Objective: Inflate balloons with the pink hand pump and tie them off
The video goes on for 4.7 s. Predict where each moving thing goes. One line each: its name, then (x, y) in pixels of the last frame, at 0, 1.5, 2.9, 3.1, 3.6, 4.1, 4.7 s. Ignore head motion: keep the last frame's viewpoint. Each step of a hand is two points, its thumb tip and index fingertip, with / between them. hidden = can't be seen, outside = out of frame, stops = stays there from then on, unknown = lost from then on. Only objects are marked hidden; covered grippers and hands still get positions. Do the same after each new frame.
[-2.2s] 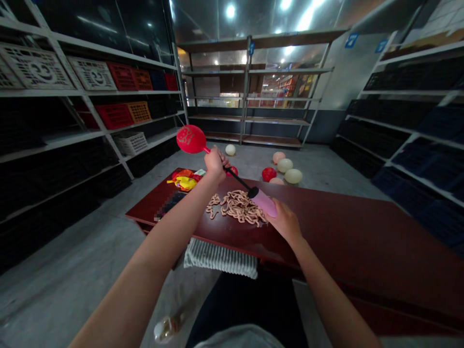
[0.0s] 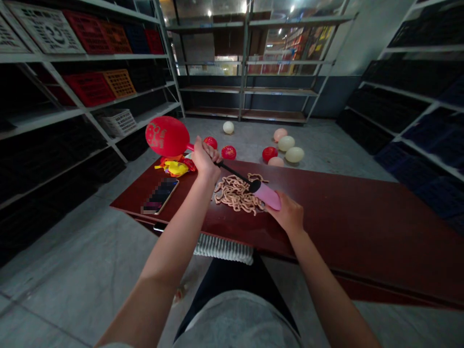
red Hello Kitty balloon: (167, 136) (162, 123) (151, 118) (172, 135) (206, 146) (169, 148) (186, 130)
pink hand pump: (262, 191) (264, 189) (255, 192) (262, 190) (262, 191) (249, 194) (264, 188)
left hand: (197, 132)/(205, 152) (204, 125)/(207, 146) (194, 126)/(195, 148) (211, 133)/(216, 153) (235, 153)/(240, 170) (200, 149)/(200, 162) (224, 133)/(227, 152)
right hand: (268, 203)/(273, 193) (264, 202)/(271, 190) (258, 203)/(265, 191) (263, 200)/(271, 187) (262, 200)/(270, 190) (255, 204)/(261, 193) (263, 200)/(270, 191)

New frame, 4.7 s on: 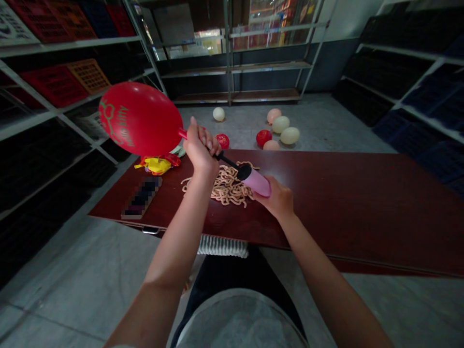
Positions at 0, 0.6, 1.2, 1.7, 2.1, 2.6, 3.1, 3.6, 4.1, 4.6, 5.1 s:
red Hello Kitty balloon: (141, 119) (167, 138) (103, 119) (173, 98) (186, 142) (127, 153) (74, 52) (199, 102) (150, 144) (91, 112) (166, 79)
pink hand pump: (252, 178) (244, 182) (239, 184) (256, 176) (249, 179) (237, 186) (252, 177) (258, 175) (241, 183) (241, 182) (260, 173)
left hand: (194, 118)/(200, 142) (210, 146)/(212, 161) (157, 116)/(160, 138) (223, 116)/(227, 140) (220, 140)/(222, 155) (171, 143)/(169, 155) (178, 89)/(189, 124) (237, 122)/(239, 146) (194, 143)/(195, 158) (157, 112)/(162, 136) (230, 108)/(235, 135)
right hand: (253, 190)/(261, 180) (249, 192)/(257, 181) (246, 194)/(252, 182) (252, 188)/(262, 179) (249, 189)/(258, 180) (245, 196)/(251, 184) (250, 191)/(259, 180) (254, 187)/(262, 177) (246, 194)/(253, 183) (245, 194)/(252, 181) (258, 187)/(265, 177)

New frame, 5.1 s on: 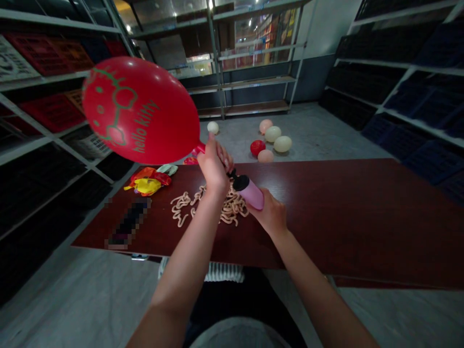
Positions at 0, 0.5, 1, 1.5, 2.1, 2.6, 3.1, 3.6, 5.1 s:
red Hello Kitty balloon: (141, 111) (146, 156) (84, 178) (64, 64) (199, 107) (134, 178) (5, 162) (168, 59) (57, 95)
pink hand pump: (248, 190) (237, 196) (225, 204) (244, 192) (252, 189) (227, 202) (229, 204) (255, 193) (239, 193)
left hand: (209, 131)/(216, 156) (201, 159)/(205, 176) (148, 165)/(152, 181) (158, 95)/(175, 133) (233, 135)/(236, 161) (176, 167)/(177, 182) (119, 142)/(126, 172) (227, 125)/(231, 155) (162, 118)/(172, 145)
right hand: (249, 202)/(256, 192) (243, 205)/(249, 194) (237, 212)/(240, 198) (245, 203)/(253, 193) (248, 199)/(258, 192) (237, 210)/(242, 199) (239, 210)/(243, 198) (247, 203)/(256, 192) (246, 203)/(253, 193)

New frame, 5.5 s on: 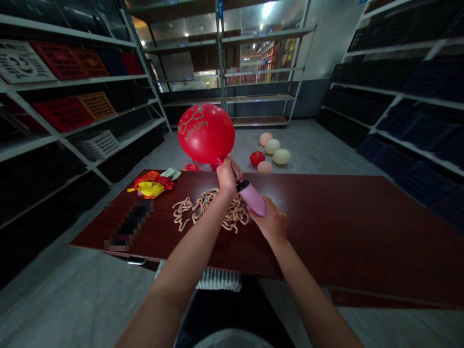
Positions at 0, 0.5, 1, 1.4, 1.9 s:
red Hello Kitty balloon: (206, 133) (155, 170) (66, 196) (110, 91) (189, 130)
pink hand pump: (251, 196) (234, 205) (222, 215) (243, 200) (249, 200)
left hand: (231, 155)/(232, 169) (197, 169)/(196, 180) (140, 168)/(141, 185) (191, 125)/(196, 148) (224, 152)/(226, 171)
right hand: (250, 207)/(259, 200) (240, 214)/(247, 205) (234, 223)/(239, 210) (243, 213)/(252, 202) (245, 210)/(255, 200)

